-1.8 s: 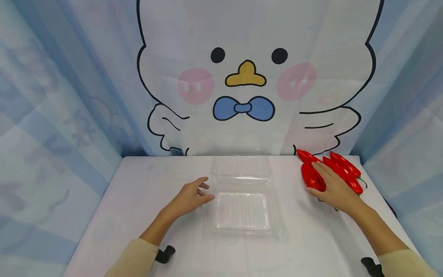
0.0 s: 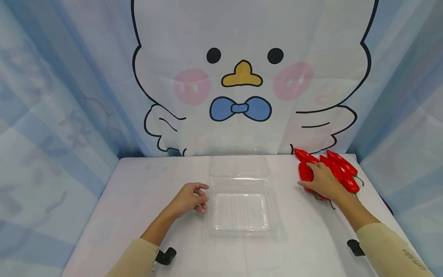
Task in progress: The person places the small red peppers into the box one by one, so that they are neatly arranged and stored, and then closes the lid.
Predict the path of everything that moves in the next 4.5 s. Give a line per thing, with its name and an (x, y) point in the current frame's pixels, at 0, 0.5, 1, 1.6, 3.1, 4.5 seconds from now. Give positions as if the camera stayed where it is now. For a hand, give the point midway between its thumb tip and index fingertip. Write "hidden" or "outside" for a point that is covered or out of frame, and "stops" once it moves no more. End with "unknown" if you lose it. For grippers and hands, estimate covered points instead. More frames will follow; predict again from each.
red chili pepper: (305, 175) (305, 176) (303, 175) (301, 175) (304, 168) (294, 171)
right hand: (304, 175) (303, 176) (302, 178) (301, 178) (303, 172) (295, 174)

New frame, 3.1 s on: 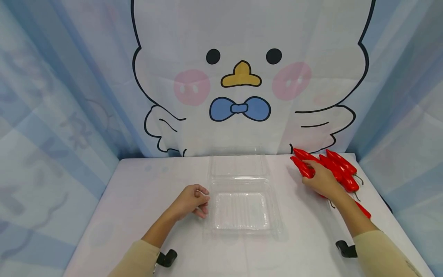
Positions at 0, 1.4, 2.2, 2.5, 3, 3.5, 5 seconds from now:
red chili pepper: (303, 168) (294, 171) (276, 175) (268, 178) (257, 183) (248, 188) (236, 194)
right hand: (303, 172) (295, 173) (280, 177) (272, 180) (262, 185) (252, 187) (240, 194)

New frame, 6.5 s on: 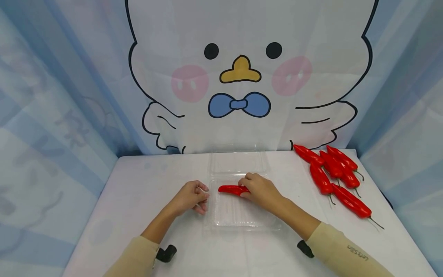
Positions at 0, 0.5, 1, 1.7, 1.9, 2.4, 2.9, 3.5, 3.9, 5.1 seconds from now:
right hand: (241, 191) (242, 190) (243, 190) (243, 190) (245, 189) (256, 182) (284, 172) (301, 173) (313, 177) (317, 178)

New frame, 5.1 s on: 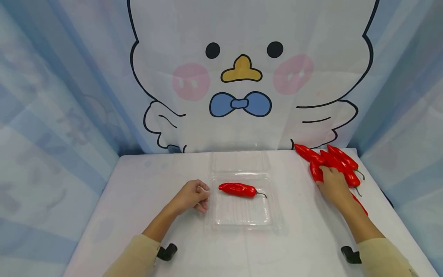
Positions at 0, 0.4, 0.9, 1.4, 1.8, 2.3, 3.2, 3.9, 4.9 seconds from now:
red chili pepper: (318, 175) (316, 178) (315, 177) (315, 177) (314, 177) (314, 175) (299, 172) (278, 182) (256, 191)
right hand: (318, 177) (316, 178) (314, 178) (314, 179) (315, 179) (313, 177) (299, 174) (279, 183) (258, 191)

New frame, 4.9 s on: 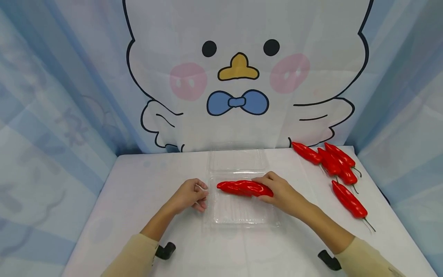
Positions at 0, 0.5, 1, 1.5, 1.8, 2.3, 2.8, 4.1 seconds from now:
red chili pepper: (253, 189) (244, 192) (239, 193) (236, 195) stops
right hand: (256, 189) (246, 193) (243, 194) (241, 196) stops

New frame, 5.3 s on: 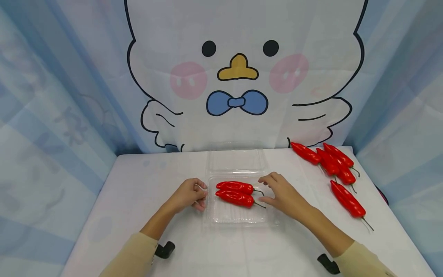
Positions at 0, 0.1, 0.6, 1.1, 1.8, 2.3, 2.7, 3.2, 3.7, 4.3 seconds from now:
right hand: (260, 191) (264, 190) (283, 187) (304, 187) (334, 191) (347, 196) stops

